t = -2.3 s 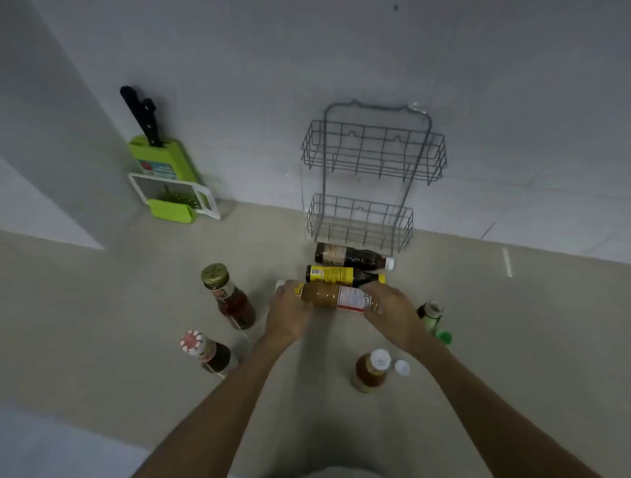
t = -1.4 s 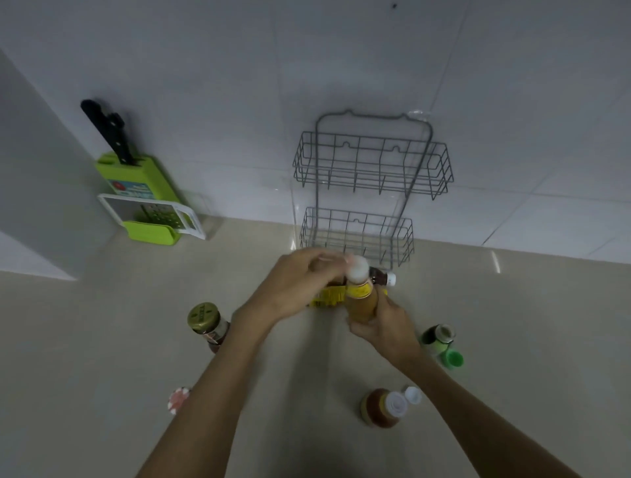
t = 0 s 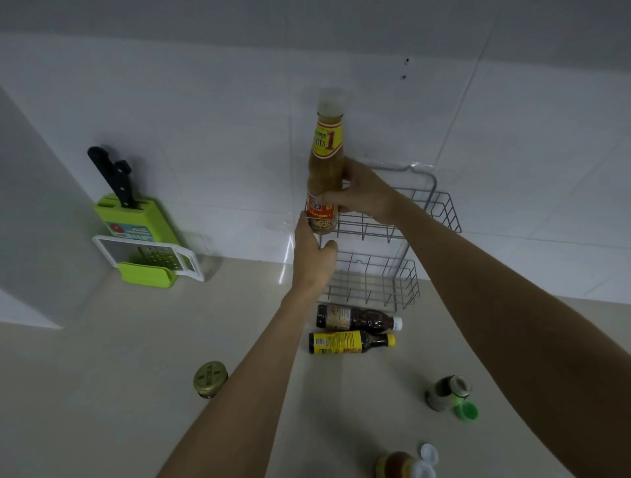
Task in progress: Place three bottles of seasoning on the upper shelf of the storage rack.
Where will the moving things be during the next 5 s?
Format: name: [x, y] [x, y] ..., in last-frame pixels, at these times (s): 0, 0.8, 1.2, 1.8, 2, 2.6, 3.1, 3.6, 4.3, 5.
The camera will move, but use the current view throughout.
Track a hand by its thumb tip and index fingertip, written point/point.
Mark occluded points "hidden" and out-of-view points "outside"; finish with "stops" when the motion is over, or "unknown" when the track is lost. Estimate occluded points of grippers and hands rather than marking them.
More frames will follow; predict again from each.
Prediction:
dark sauce bottle with white cap: [358, 319] [363, 318] [361, 320] [382, 273] [392, 261] [387, 165] [361, 178] [359, 186] stops
Maggi bottle with yellow label and cap: [350, 342] [350, 342] [350, 342] [350, 342] [350, 342] [350, 342] [350, 342] [350, 342] [350, 330] [435, 186]
left hand: [332, 246]/[309, 208] [347, 332]/[339, 304] [345, 333]/[340, 307] [378, 323]/[372, 290] [387, 329]/[392, 303] [341, 222]/[296, 187] [348, 238]/[315, 185] [314, 257]/[287, 230] [342, 362]/[332, 321] [355, 277]/[335, 234]
right hand: [315, 200]/[320, 169] [379, 323]/[380, 312] [370, 329]/[379, 315] [382, 250]/[393, 237] [393, 272]/[381, 238] [362, 154]/[403, 140] [333, 180]/[374, 161] [378, 251]/[379, 232] [355, 336]/[357, 319] [413, 193]/[440, 183]

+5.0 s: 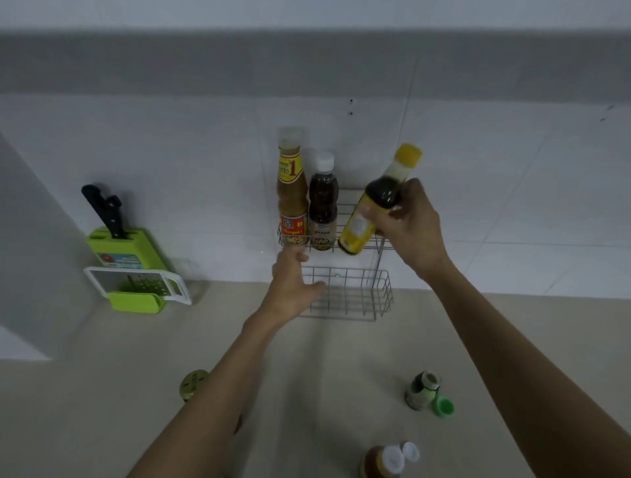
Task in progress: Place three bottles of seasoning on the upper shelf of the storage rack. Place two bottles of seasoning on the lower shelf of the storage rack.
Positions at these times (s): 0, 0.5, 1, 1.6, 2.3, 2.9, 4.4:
Maggi bottle with yellow label and cap: [378, 200] [356, 208] [347, 210] stops
red sauce bottle with gold cap: [196, 386] [196, 386] [196, 386] [196, 386] [177, 388] [179, 384] [305, 276]
left hand: [325, 285]/[306, 249] [332, 247]/[282, 204] [316, 251]/[265, 214] [173, 351]/[182, 330] [215, 402]/[203, 368] [208, 404]/[216, 371] [294, 322]/[285, 295]
right hand: [359, 207]/[383, 198] [329, 211]/[355, 195] [348, 203]/[371, 198] [228, 372]/[225, 355] [144, 354]/[174, 334] [149, 333]/[185, 303] [295, 287]/[302, 273]

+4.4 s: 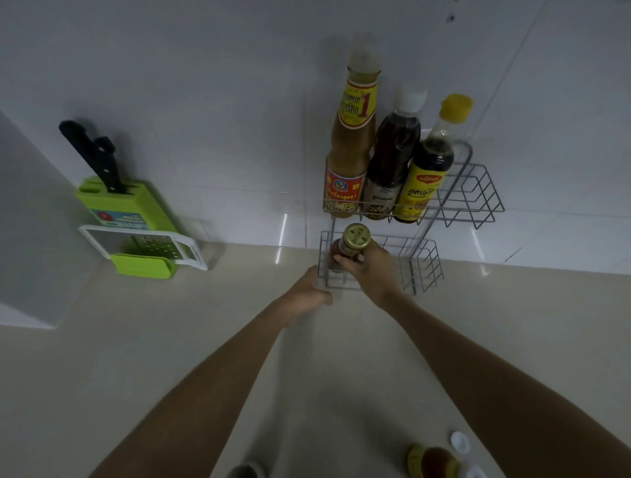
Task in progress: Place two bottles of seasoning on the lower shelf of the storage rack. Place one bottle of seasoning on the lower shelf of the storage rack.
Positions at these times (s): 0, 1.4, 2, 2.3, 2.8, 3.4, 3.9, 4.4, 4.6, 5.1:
small dark bottle with red and white cap: [246, 471] outside [270, 467] [300, 374] [349, 308] [367, 254] stops
orange chili sauce bottle with yellow label: [438, 464] [438, 464] [438, 464] [438, 464] [438, 464] [438, 464] [438, 464] [438, 464] [438, 464] [454, 470]
white bottle cap: [459, 442] [459, 442] [459, 442] [459, 442] [459, 442] [459, 442] [459, 442] [459, 442] [466, 438] [493, 423]
left hand: [332, 300]/[317, 266] outside outside [315, 401]/[309, 393] [355, 376]/[337, 332] [338, 284]/[316, 226] [339, 286]/[329, 233] [350, 373]/[355, 330] [374, 438]/[388, 388] outside/[464, 449]
right hand: [336, 260]/[344, 243] outside/[204, 471] [264, 446]/[283, 402] [304, 344]/[317, 354] [332, 328]/[344, 312] [360, 260]/[367, 247] [355, 263]/[367, 237] [458, 396]/[433, 373] [470, 452]/[446, 420] [501, 422]/[497, 419]

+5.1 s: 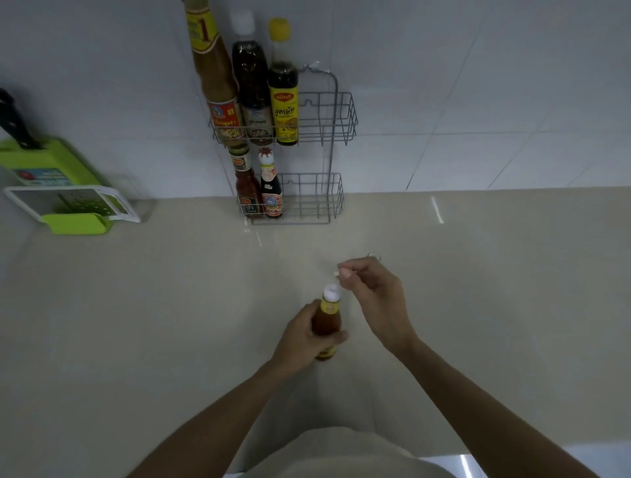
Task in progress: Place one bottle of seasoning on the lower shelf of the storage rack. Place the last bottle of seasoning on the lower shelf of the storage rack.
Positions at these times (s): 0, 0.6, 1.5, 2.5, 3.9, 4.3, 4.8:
orange chili sauce bottle with yellow label: [326, 321] [315, 298] [292, 228] [291, 188] stops
small dark bottle with green label: [374, 258] [374, 258] [374, 258] [374, 258] [354, 259] [328, 253] [314, 267]
white bottle cap: [338, 273] [329, 242] [311, 182] [293, 163] stops
green bottle cap: [386, 287] [386, 287] [386, 287] hidden [376, 229] [349, 229] [336, 235]
left hand: [350, 334]/[338, 310] [330, 317]/[324, 300] [300, 278]/[295, 244] [258, 208]/[244, 176] [365, 272]/[361, 263] [333, 272]/[338, 258] [315, 283]/[326, 274]
right hand: [344, 272]/[341, 270] [345, 258]/[347, 252] [283, 194]/[302, 207] [283, 185]/[294, 178] [373, 235]/[377, 227] [343, 236]/[361, 229] [327, 240]/[337, 233]

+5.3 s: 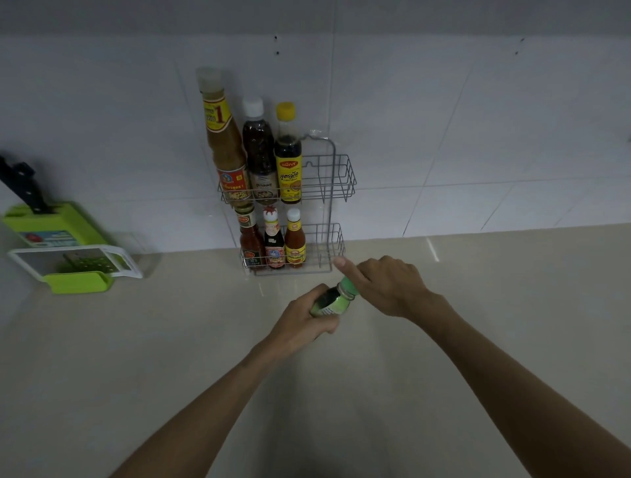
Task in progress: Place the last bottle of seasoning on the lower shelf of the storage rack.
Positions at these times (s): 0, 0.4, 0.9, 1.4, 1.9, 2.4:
small dark bottle with green label: [328, 304] [329, 300] [327, 301] [327, 292] [327, 286] [326, 231]
green bottle cap: [349, 286] [350, 291] [349, 289] [347, 283] [346, 257] [333, 220]
left hand: [336, 326]/[339, 308] [334, 315]/[329, 294] [337, 317]/[333, 297] [329, 310]/[321, 283] [324, 312]/[320, 288] [308, 270]/[286, 236]
right hand: [338, 269]/[355, 273] [345, 287]/[339, 255] [338, 267]/[344, 278] [356, 287]/[347, 258] [335, 269]/[334, 260] [323, 239]/[332, 224]

